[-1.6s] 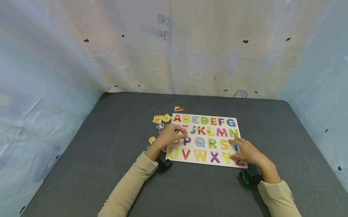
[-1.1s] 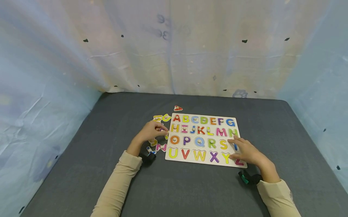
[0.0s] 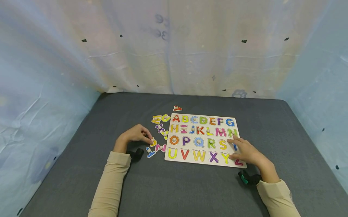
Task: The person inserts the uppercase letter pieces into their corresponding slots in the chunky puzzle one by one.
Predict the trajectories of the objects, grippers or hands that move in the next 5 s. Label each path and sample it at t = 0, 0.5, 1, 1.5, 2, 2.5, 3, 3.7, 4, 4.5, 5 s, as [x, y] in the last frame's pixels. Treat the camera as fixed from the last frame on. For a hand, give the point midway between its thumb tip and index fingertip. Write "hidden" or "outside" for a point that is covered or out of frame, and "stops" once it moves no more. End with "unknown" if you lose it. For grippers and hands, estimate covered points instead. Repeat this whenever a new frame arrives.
yellow letter S piece: [153, 143] [154, 139] [156, 136] [165, 136] [176, 139] [191, 140] [203, 142] [217, 144] [222, 144] [223, 145] [224, 146]
left hand: [150, 142] [151, 139] [154, 136] [163, 135] [175, 137] [189, 139] [202, 141] [217, 143] [220, 144] stops

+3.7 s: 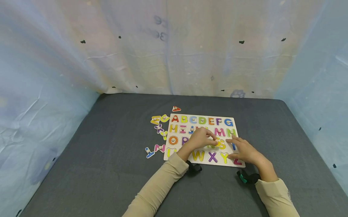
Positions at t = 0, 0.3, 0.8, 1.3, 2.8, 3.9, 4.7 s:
yellow letter S piece: [216, 143] [220, 144] stops
left hand: [215, 143] [219, 144] [220, 144] [221, 145] [195, 146] [153, 145] [146, 152]

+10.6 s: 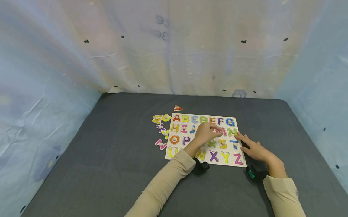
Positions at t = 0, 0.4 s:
left hand: [221, 132] [201, 122]

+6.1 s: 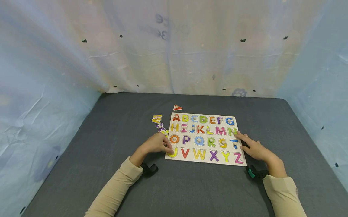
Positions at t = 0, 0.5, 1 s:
left hand: [170, 153] [171, 134] [171, 119]

